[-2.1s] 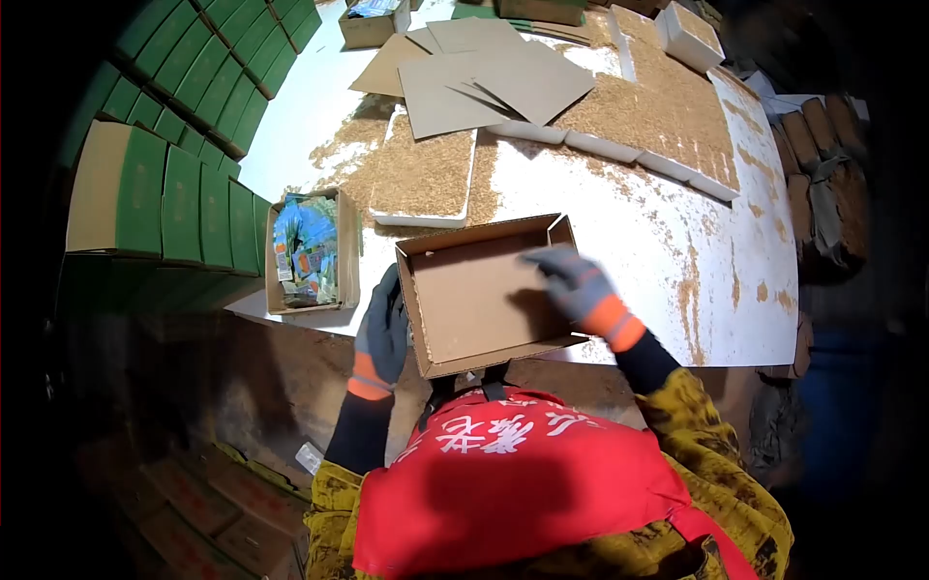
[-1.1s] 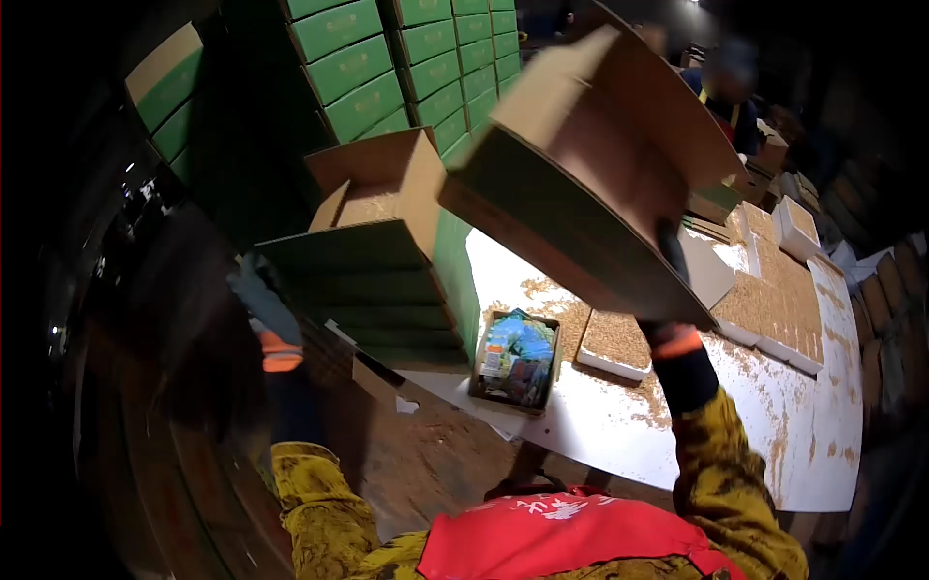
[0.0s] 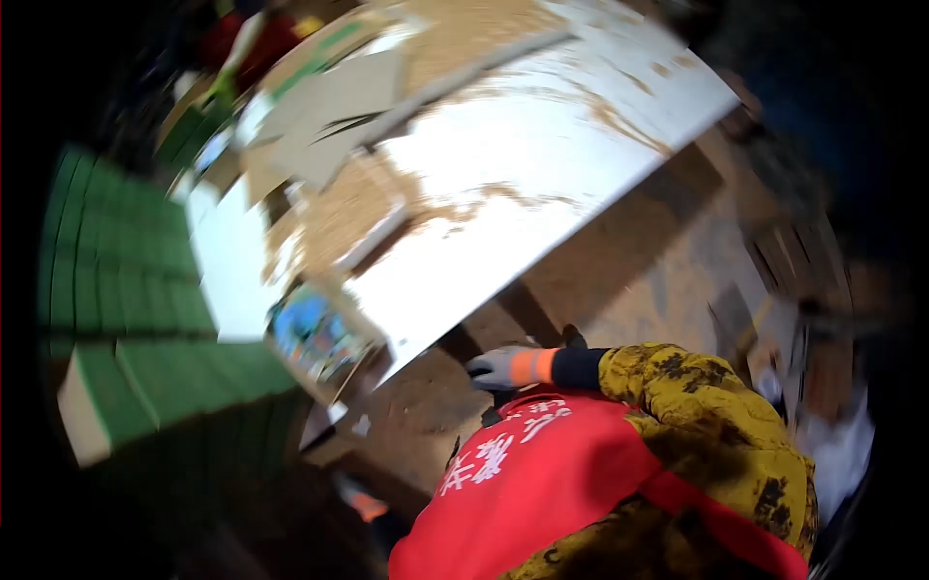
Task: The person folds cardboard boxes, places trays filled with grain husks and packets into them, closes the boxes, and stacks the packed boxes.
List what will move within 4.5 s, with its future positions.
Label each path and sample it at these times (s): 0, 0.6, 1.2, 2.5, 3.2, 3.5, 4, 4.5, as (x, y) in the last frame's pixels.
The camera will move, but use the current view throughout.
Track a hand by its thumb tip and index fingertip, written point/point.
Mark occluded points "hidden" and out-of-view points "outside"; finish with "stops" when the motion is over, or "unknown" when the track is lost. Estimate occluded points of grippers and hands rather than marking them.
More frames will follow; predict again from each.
small knife: hidden hidden hidden hidden hidden hidden (422, 540) (517, 522)
left hand: (345, 476)/(338, 471) (624, 302)/(617, 306) (633, 274)/(620, 279) (596, 499)/(589, 499) (554, 554)/(566, 547) (523, 557)/(520, 551) (431, 549)/(429, 540) (520, 520)/(518, 505)
right hand: (477, 381)/(470, 369) (716, 354)/(708, 353) (708, 328)/(703, 322) (637, 333)/(631, 334) (352, 436)/(345, 418) (344, 394)/(347, 387) (427, 533)/(426, 530) (519, 531)/(519, 523)

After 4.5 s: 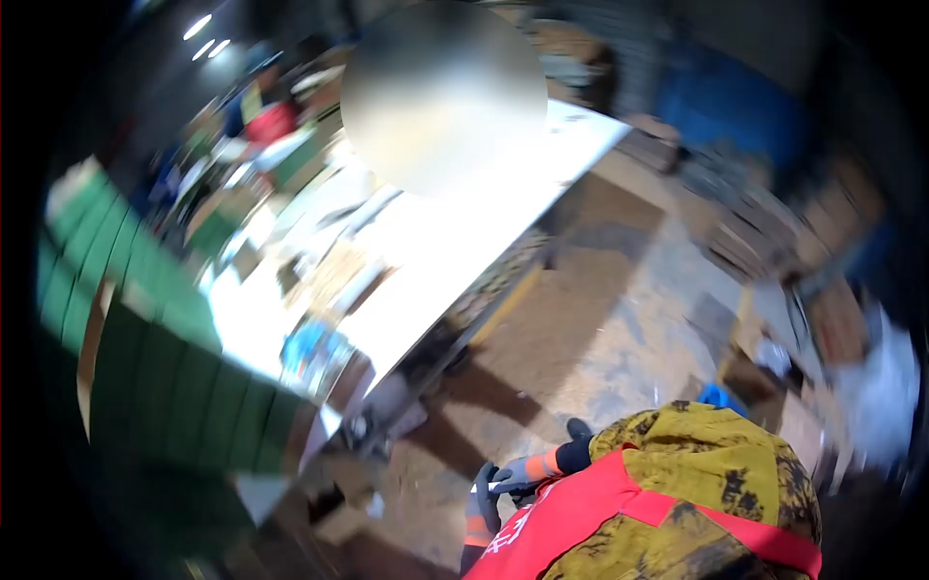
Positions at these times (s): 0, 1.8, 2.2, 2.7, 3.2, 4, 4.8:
small knife: (492, 486) (786, 240) (754, 219) (789, 252) (793, 246) (777, 239) (698, 198)
bundle of flattened green and brown boxes: hidden (772, 213) (769, 213) (771, 213) (768, 211) (739, 219) (735, 215)
pink plastic strap: hidden (779, 221) (779, 221) (781, 220) (778, 213) (757, 222) (730, 196)
white plastic strap: hidden hidden (755, 208) (757, 206) (748, 200) (732, 190) (770, 197)
left hand: (497, 486)/(492, 469) (763, 206)/(767, 199) (761, 206)/(766, 199) (764, 207)/(767, 199) (761, 202)/(764, 195) (738, 178)/(732, 180) (773, 215)/(772, 228)
right hand: (493, 491)/(499, 493) (777, 233)/(775, 235) (752, 215)/(751, 217) (786, 247)/(785, 250) (791, 241)/(788, 246) (774, 235)/(772, 236) (704, 196)/(701, 200)

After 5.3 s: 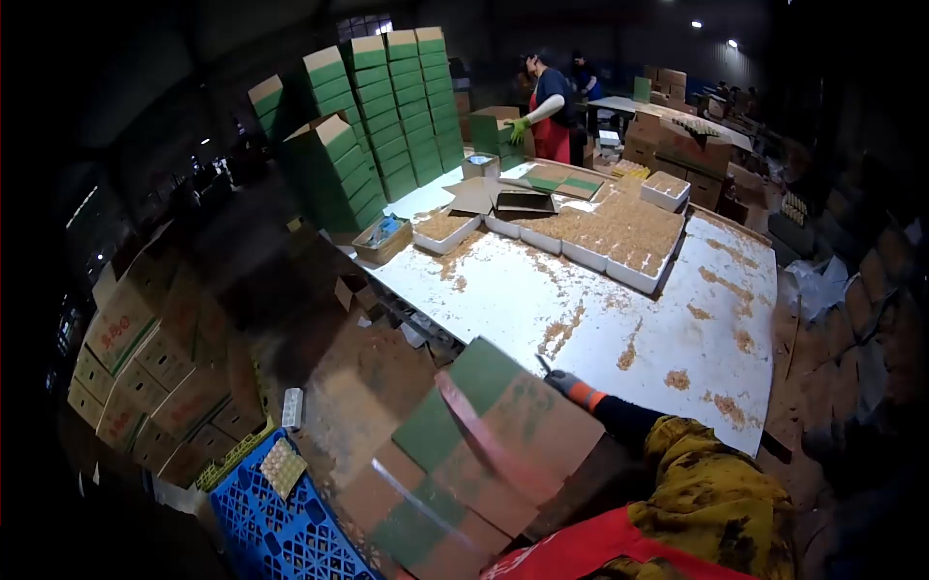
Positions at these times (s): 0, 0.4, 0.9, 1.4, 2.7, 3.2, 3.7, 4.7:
small knife: (544, 365) (513, 283) (534, 209) (540, 233) (345, 270) hidden hidden hidden
bundle of flattened green and brown boxes: (467, 467) (449, 359) (470, 318) (509, 279) (541, 242) (541, 242) (541, 242) (513, 284)
pink plastic strap: (486, 439) (462, 327) (465, 260) (432, 242) (253, 304) (239, 280) hidden hidden
white plastic strap: (418, 505) (409, 369) (445, 317) (468, 283) (265, 300) (270, 302) hidden hidden
left hand: (402, 520)/(403, 516) (394, 389)/(399, 393) (475, 381)/(473, 379) (473, 330)/(451, 300) (237, 287)/(230, 280) (242, 322)/(238, 319) (292, 346)/(292, 349) (447, 248)/(455, 254)
right hand: (538, 383)/(539, 384) (510, 294)/(508, 299) (529, 218)/(529, 221) (532, 239)/(535, 237) (345, 270)/(349, 272) (368, 280)/(372, 281) (347, 285)/(350, 280) (557, 310)/(569, 312)

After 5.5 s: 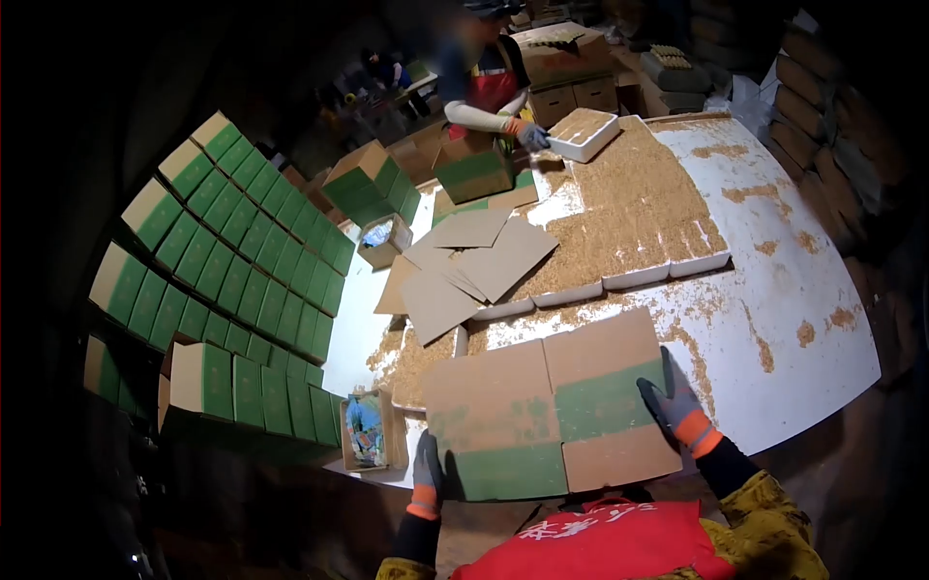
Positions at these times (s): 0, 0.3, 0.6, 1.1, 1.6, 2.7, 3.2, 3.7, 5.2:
green and brown cardboard box: (552, 406) (522, 404) (522, 450) (516, 440) (504, 398) (537, 444) (485, 452) (487, 447) (540, 389)
white foam tray of grain husks: (692, 242) (692, 242) (692, 242) (692, 242) (692, 242) (692, 242) (692, 242) (692, 242) (755, 349)
left hand: (441, 451)/(429, 433) (404, 429)/(380, 389) (464, 423)/(463, 416) (437, 404)/(441, 388) (386, 404)/(375, 414) (420, 441)/(402, 432) (415, 432)/(393, 408) (422, 425)/(403, 404) (448, 410)/(423, 380)
right hand: (643, 386)/(666, 350) (667, 350)/(656, 332) (663, 340)/(666, 286) (580, 424)/(562, 413) (612, 520)/(623, 479) (613, 384)/(609, 351) (592, 527)/(575, 506) (689, 269)/(697, 247) (799, 427)/(791, 400)

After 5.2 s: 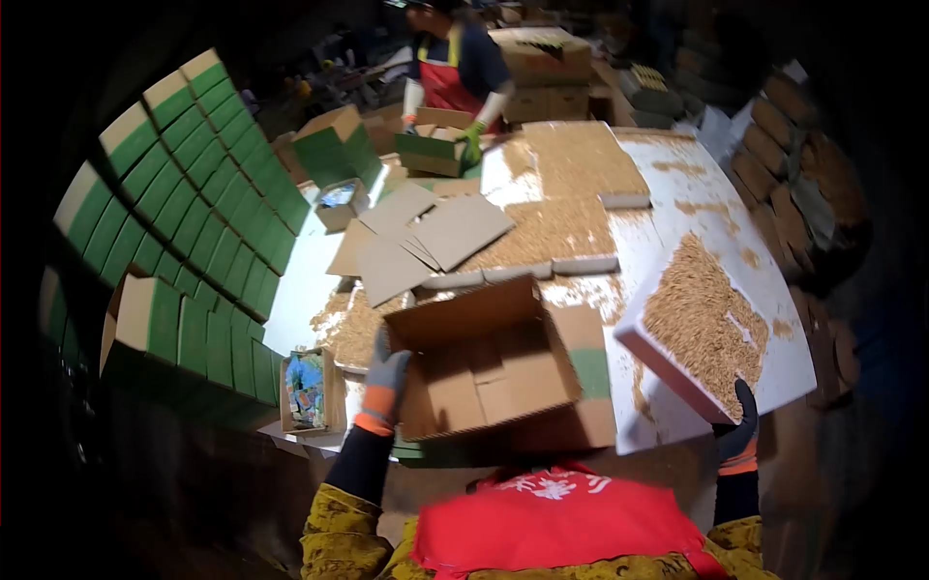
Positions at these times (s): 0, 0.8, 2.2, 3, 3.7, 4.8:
green and brown cardboard box: (482, 362) (595, 377) (595, 377) (595, 377) (518, 361) (107, 290)
white foam tray of grain husks: (697, 326) (504, 340) (521, 361) (521, 361) hidden hidden
thin cardboard sheet: (462, 229) (462, 229) (432, 234) (499, 322) (510, 368) hidden
small plastic packet: hidden hidden (309, 398) (393, 355) hidden hidden
left hand: (406, 356)/(383, 326) (404, 335)/(395, 326) (294, 409)/(296, 407) (407, 365)/(398, 336) (469, 374)/(438, 358) (131, 374)/(123, 365)
right hand: (742, 387)/(732, 367) (546, 341)/(560, 287) (428, 204)/(422, 196) (493, 376)/(478, 363) (541, 346)/(552, 320) (110, 284)/(133, 257)

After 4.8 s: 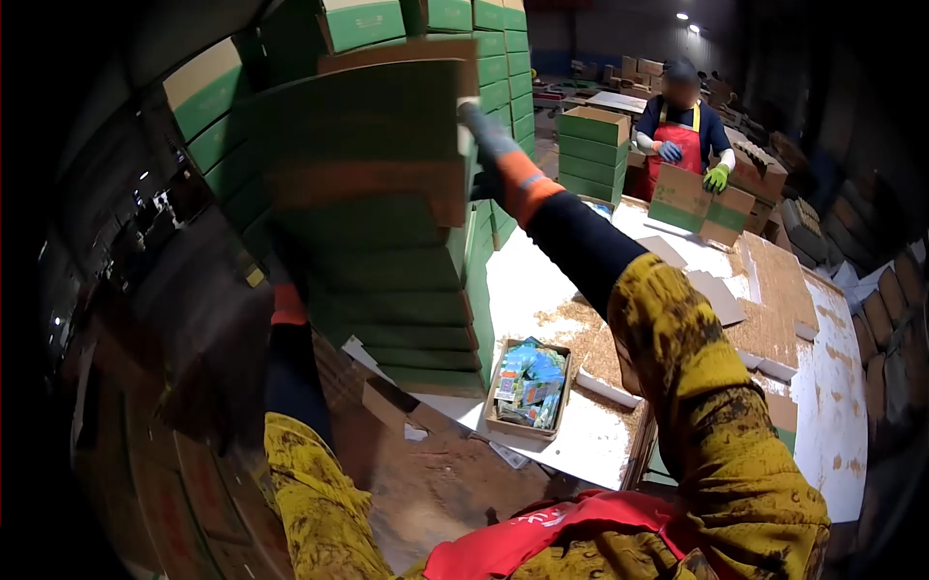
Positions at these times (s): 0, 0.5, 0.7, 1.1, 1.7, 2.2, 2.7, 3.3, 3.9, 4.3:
green and brown cardboard box: (363, 123) (353, 161) (402, 142) stops
green and brown cardboard box: (748, 413) (748, 413) (748, 413) (742, 432) (836, 407) (836, 410) (817, 417) (814, 425) (781, 416) (740, 424)
left hand: (296, 246)/(287, 230) (307, 246)/(291, 233) (503, 347)/(472, 318) (692, 414)/(657, 397) (802, 392)/(794, 379) (792, 372)/(779, 370) (792, 386)/(777, 402) (766, 400)/(745, 374) (695, 396)/(709, 388) (712, 394)/(707, 377)
right hand: (467, 114)/(484, 119) (462, 187)/(466, 151) (640, 360)/(645, 315) (787, 438)/(796, 443) (840, 416)/(849, 401) (826, 446)/(830, 429) (817, 440)/(813, 414) (843, 418)/(832, 408) (795, 472)/(800, 458) (801, 369)/(808, 367)

